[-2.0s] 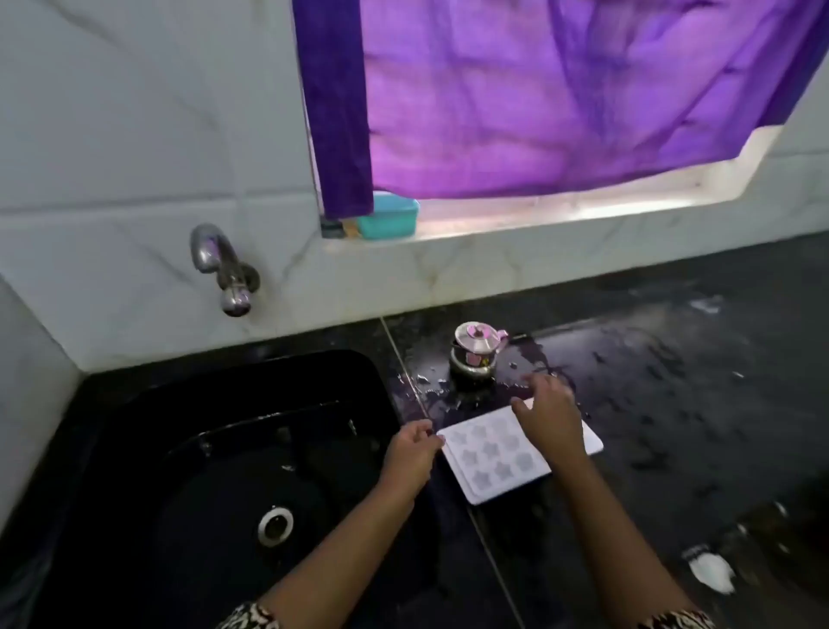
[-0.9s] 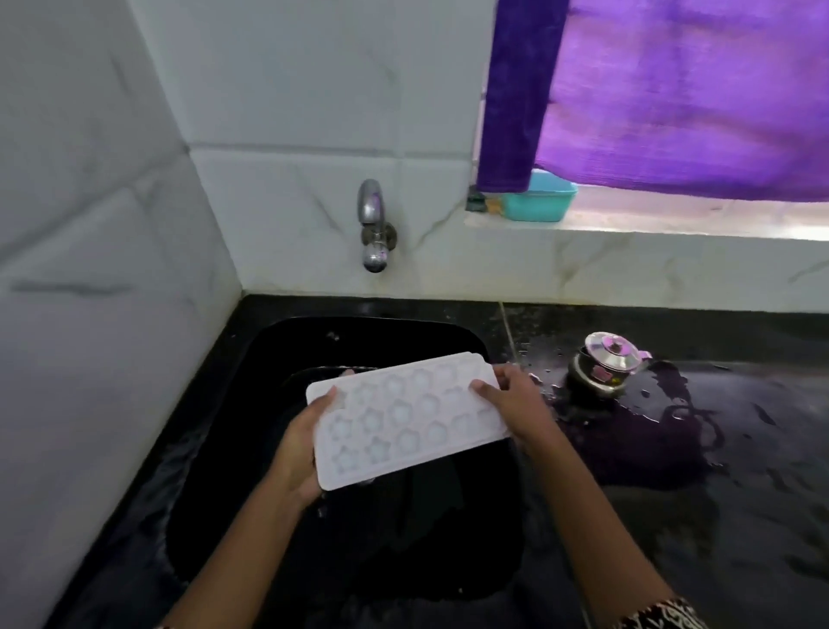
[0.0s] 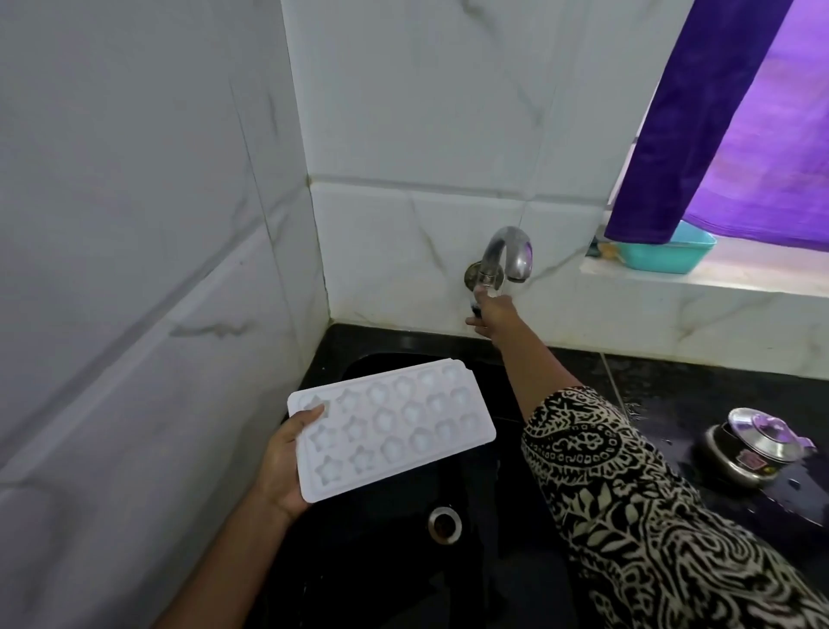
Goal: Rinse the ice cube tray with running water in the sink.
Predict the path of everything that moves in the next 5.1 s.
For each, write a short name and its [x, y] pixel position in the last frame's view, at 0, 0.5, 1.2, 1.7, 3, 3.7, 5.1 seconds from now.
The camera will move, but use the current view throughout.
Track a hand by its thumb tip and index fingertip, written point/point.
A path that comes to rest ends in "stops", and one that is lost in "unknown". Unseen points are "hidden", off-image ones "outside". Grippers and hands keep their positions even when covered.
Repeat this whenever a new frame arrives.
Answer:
white ice cube tray: [391, 428] [382, 423] [397, 423] [412, 432] [448, 413] [433, 411] [438, 413]
left hand: [339, 407]/[364, 404] [327, 407]/[351, 400] [339, 417]/[363, 406] [355, 438]/[369, 408] [360, 379]/[417, 388] [338, 391]/[403, 388] [357, 389]/[430, 381]
right hand: [475, 282]/[483, 298] [467, 289]/[478, 300] [466, 295]/[487, 304] [468, 297]/[498, 307] [489, 362]/[488, 355] [482, 372]/[483, 352] [481, 374]/[484, 347]

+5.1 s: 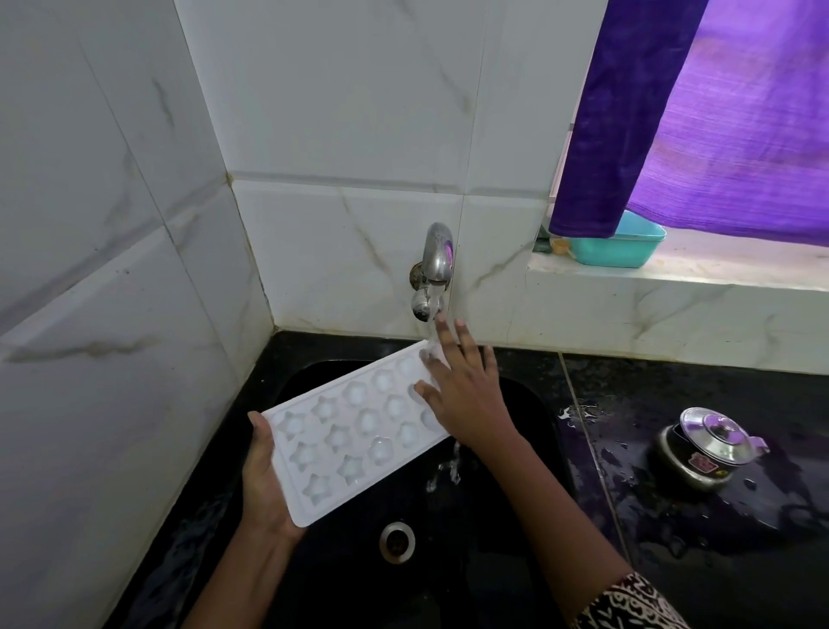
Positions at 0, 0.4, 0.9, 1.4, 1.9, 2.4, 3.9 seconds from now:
white ice cube tray: [363, 431] [366, 437] [361, 438] [364, 432] [355, 425] [355, 419] [351, 412]
left hand: [267, 409]/[355, 395] [260, 413]/[333, 408] [243, 442]/[322, 422] [260, 416]/[328, 407] [235, 428]/[315, 410] [254, 418]/[324, 399] [240, 401]/[309, 389]
right hand: [414, 384]/[420, 353] [419, 389]/[429, 370] [414, 383]/[420, 360] [416, 384]/[418, 354] [438, 380]/[434, 365] [410, 378]/[413, 355] [406, 371]/[415, 352]

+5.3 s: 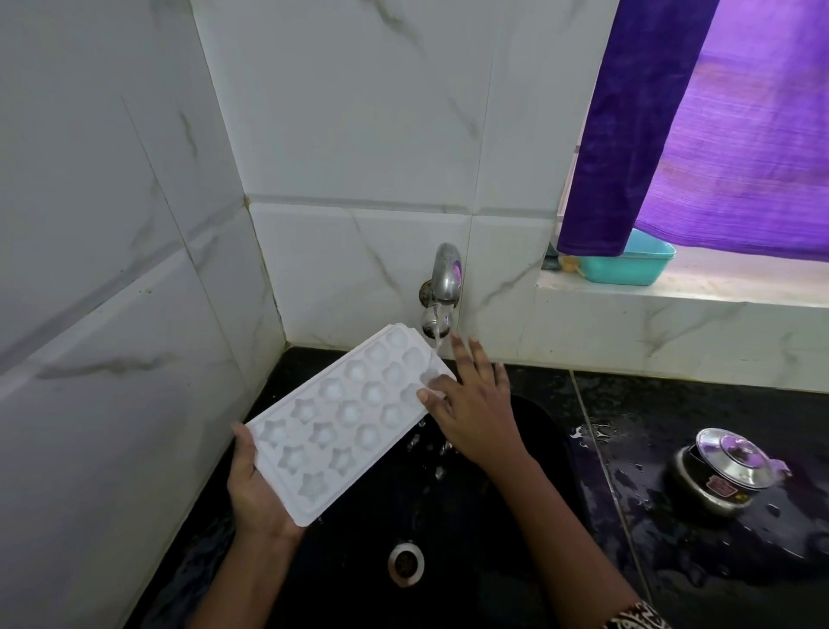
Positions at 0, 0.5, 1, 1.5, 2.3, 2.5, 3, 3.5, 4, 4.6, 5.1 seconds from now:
white ice cube tray: [351, 421] [354, 420] [357, 425] [355, 426] [367, 438] [385, 446] [410, 440] [400, 444] [393, 442] [403, 450] [396, 446]
left hand: [244, 423]/[307, 402] [244, 413]/[311, 400] [248, 420]/[314, 407] [245, 426]/[312, 408] [260, 430]/[328, 418] [288, 429]/[363, 421] [328, 420]/[381, 417] [315, 416]/[378, 419] [308, 426]/[370, 419] [317, 427]/[377, 424] [307, 425]/[368, 423]
right hand: [422, 388]/[427, 383] [422, 391]/[429, 383] [424, 393]/[430, 386] [415, 404]/[425, 386] [441, 399]/[444, 390] [436, 399]/[441, 380] [428, 386]/[437, 386] [427, 387]/[433, 385] [420, 394]/[422, 382] [418, 393]/[430, 397] [426, 394]/[431, 391]

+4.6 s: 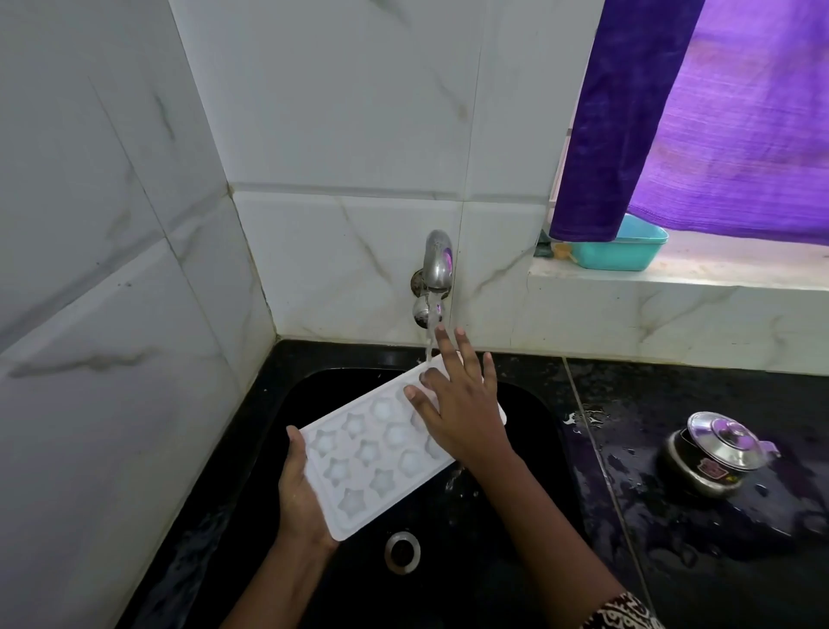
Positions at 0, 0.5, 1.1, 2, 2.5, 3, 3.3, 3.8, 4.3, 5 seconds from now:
white ice cube tray: [396, 441] [389, 437] [390, 433] [386, 419] [387, 412] [388, 413] [388, 411] [389, 415] [386, 420] [388, 412]
left hand: [307, 421]/[370, 416] [297, 419]/[361, 415] [302, 421]/[377, 411] [286, 409]/[356, 402] [295, 399]/[359, 393] [297, 399]/[360, 397] [290, 403]/[355, 395] [289, 401]/[358, 394] [296, 406]/[358, 399] [291, 401]/[365, 394]
right hand: [410, 384]/[423, 387] [419, 384]/[424, 381] [412, 384]/[421, 373] [416, 396]/[425, 382] [409, 395]/[421, 374] [411, 390]/[421, 373] [414, 391]/[424, 371] [406, 393]/[417, 371] [420, 388]/[423, 374] [403, 396]/[422, 362]

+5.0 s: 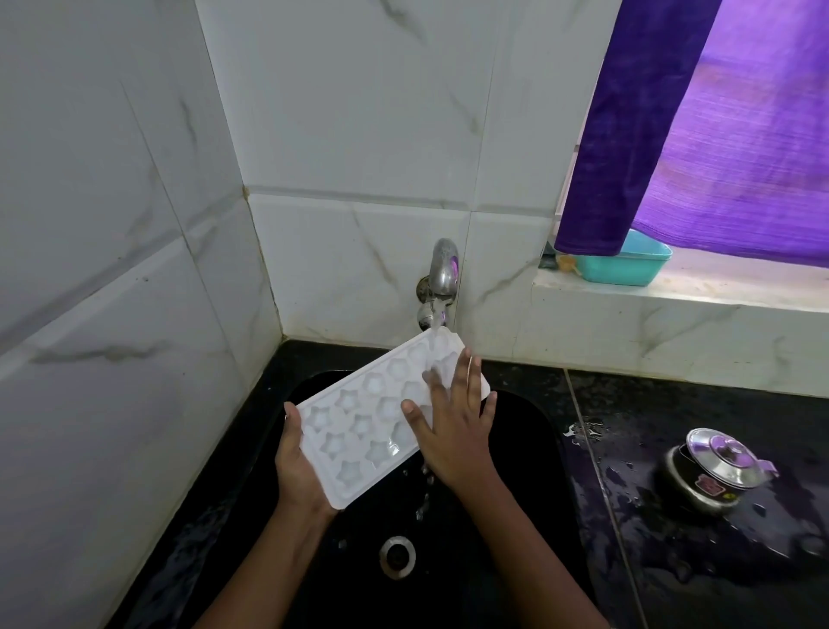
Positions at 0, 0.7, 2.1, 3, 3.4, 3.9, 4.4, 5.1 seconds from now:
white ice cube tray: [390, 414] [391, 425] [374, 405] [380, 405] [381, 410] [381, 412] [394, 423] [424, 416]
left hand: [296, 399]/[368, 396] [294, 410]/[359, 405] [272, 401]/[333, 390] [278, 402]/[340, 389] [279, 404]/[342, 392] [279, 405]/[341, 395] [301, 410]/[361, 404] [333, 389]/[390, 395]
right hand: [405, 399]/[424, 367] [413, 403]/[423, 386] [408, 398]/[420, 381] [411, 401]/[422, 383] [408, 405]/[426, 392] [422, 401]/[434, 401] [443, 397]/[447, 381] [408, 397]/[422, 378]

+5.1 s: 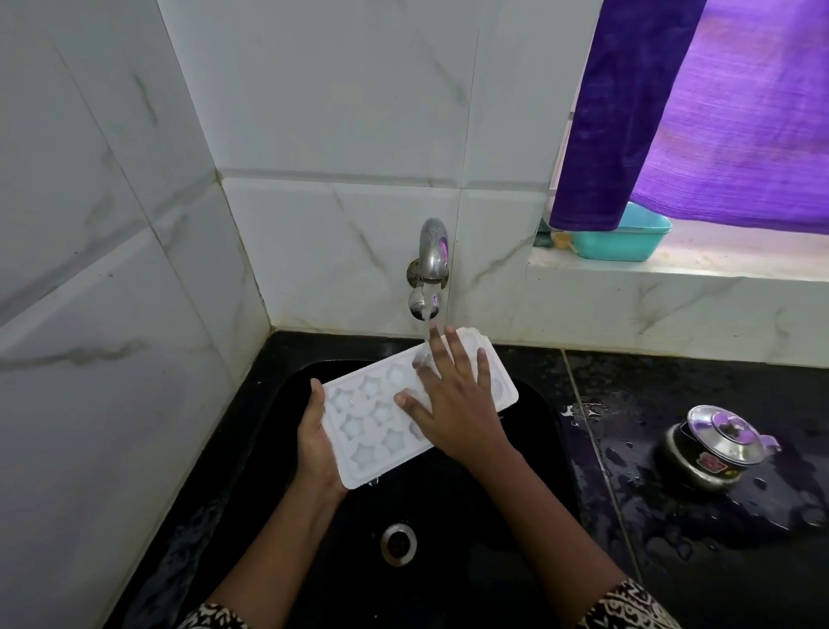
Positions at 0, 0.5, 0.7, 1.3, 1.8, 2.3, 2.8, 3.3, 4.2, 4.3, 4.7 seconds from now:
white ice cube tray: [418, 406] [417, 415] [417, 418] [420, 415] [414, 418] [416, 416] [405, 404] [405, 405] [401, 398] [398, 402] [400, 404]
right hand: [400, 387]/[415, 366] [397, 390]/[414, 377] [407, 383]/[420, 379] [404, 387]/[421, 374] [411, 382]/[419, 375] [410, 395]/[413, 373] [405, 395]/[418, 386] stops

